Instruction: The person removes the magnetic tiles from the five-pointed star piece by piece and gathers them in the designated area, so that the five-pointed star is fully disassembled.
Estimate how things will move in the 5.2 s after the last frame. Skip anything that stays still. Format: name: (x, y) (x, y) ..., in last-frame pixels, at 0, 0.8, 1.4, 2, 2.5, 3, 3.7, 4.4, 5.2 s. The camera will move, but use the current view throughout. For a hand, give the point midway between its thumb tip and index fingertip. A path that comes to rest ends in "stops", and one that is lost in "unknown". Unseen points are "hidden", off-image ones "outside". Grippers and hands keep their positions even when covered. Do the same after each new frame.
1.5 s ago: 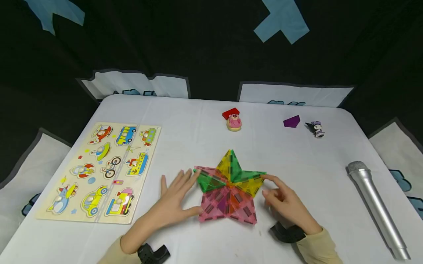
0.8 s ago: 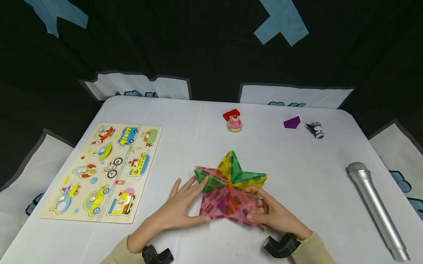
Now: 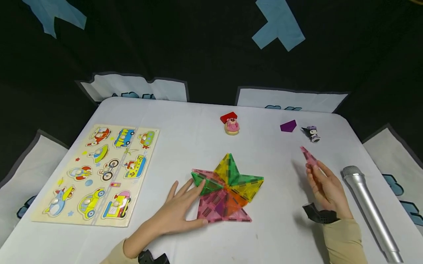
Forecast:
pink long triangle tile: (309, 158) (310, 167) stops
pink long triangle tile: (235, 211) (234, 210) (235, 213) (235, 211) (271, 162) (290, 157) stops
orange small triangle tile: (235, 200) (235, 200) (235, 200) (235, 200) (235, 200) (235, 200) (232, 204) (256, 187) (263, 154)
right hand: (308, 163) (236, 209) (235, 210) (235, 208) (271, 165) (289, 161) (226, 199) (256, 178) (233, 174)

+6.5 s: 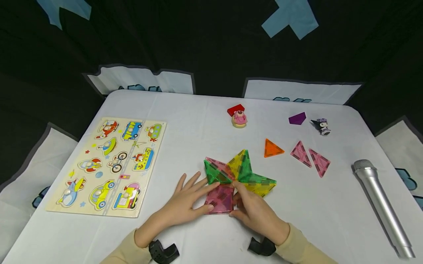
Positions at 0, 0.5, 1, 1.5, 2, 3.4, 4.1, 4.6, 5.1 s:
pink long triangle tile: (223, 204) (222, 204) (223, 203) (222, 204) (221, 204) hidden (333, 198) stops
purple small triangle tile: hidden hidden hidden hidden hidden (227, 197) (226, 200) (230, 194) (266, 169)

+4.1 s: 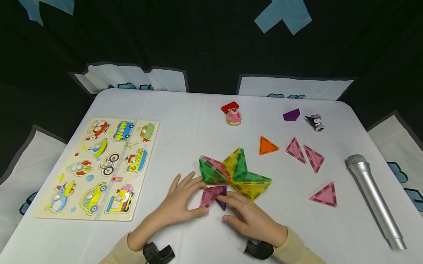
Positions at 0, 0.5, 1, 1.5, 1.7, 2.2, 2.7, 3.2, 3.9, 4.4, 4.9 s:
purple small triangle tile: (222, 199) (226, 194) (261, 167) (292, 176) stops
pink long triangle tile: (209, 197) (209, 198) (211, 201) (209, 202) (209, 202) (207, 205) (224, 206) (272, 161) (272, 172) stops
green long triangle tile: (210, 173) (210, 173) (210, 173) (210, 173) (210, 172) (210, 175) (207, 177) (206, 179) stops
yellow long triangle tile: (252, 189) (252, 189) (252, 189) (252, 189) (252, 190) (253, 185) (255, 181) (252, 185) (251, 186) (251, 186) hidden
right hand: (215, 205) (221, 198) (262, 173) (289, 171) (267, 172) (216, 206) (231, 194) (276, 167) (256, 171) (257, 175) (226, 177)

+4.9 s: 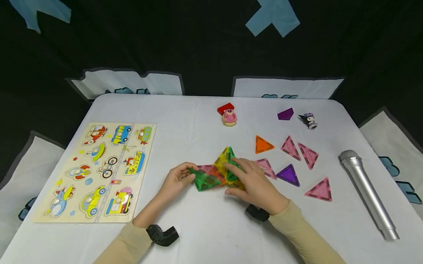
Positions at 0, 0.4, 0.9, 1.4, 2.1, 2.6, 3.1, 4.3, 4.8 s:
green long triangle tile: (204, 180) (208, 182) (207, 190) (201, 167) (233, 139) stops
pink long triangle tile: (210, 170) (213, 171) (213, 180) (209, 190) (209, 190) (211, 187) (211, 183) (200, 142) (200, 142)
yellow long triangle tile: (221, 162) (223, 160) (224, 169) (225, 172) stops
green long triangle tile: (231, 159) (233, 158) (234, 168) stops
left hand: (192, 172) (196, 177) (196, 183) (191, 160) (210, 148) (204, 188) (197, 178) (212, 183) (207, 192)
right hand: (222, 175) (217, 176) (219, 189) (218, 190) (218, 192) (220, 188) (220, 190) (222, 187) (222, 187)

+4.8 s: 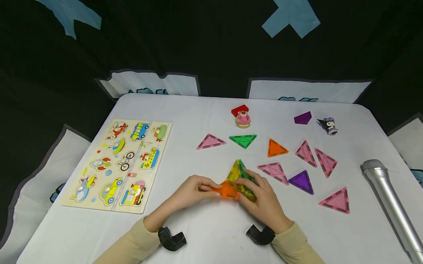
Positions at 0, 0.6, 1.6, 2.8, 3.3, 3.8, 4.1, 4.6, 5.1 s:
orange small triangle tile: (226, 191) (188, 142) (191, 137) stops
yellow long triangle tile: (234, 172) (234, 172) (231, 178) (222, 189) (214, 164) (240, 158) (238, 163) stops
green long triangle tile: (243, 170) (243, 170) (235, 173) (237, 177) (236, 178) (237, 178) (233, 181) (235, 187) (236, 187)
yellow small triangle tile: hidden hidden hidden hidden (236, 192) (235, 191) (233, 194) (232, 197) (232, 200)
green long triangle tile: (248, 186) (248, 186) (247, 191) (248, 190) (248, 192) (249, 193) (247, 195) stops
yellow long triangle tile: (247, 194) (247, 193) (247, 196) (248, 195) (249, 197) (250, 198) (250, 200) stops
left hand: (215, 191) (180, 144) (227, 170) (215, 180) (206, 157) (228, 164) (224, 171) (224, 184) (223, 181)

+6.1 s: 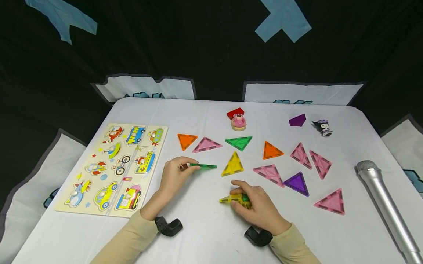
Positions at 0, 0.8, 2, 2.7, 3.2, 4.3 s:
yellow small triangle tile: (227, 200) (228, 200) (194, 166) (178, 168) stops
yellow small triangle tile: hidden hidden hidden hidden (239, 205) (228, 205)
left hand: (195, 165) (216, 192) (188, 165) (171, 161) (226, 198) (217, 196)
right hand: (226, 192) (226, 192) (226, 196) (224, 196) (229, 201) (232, 201)

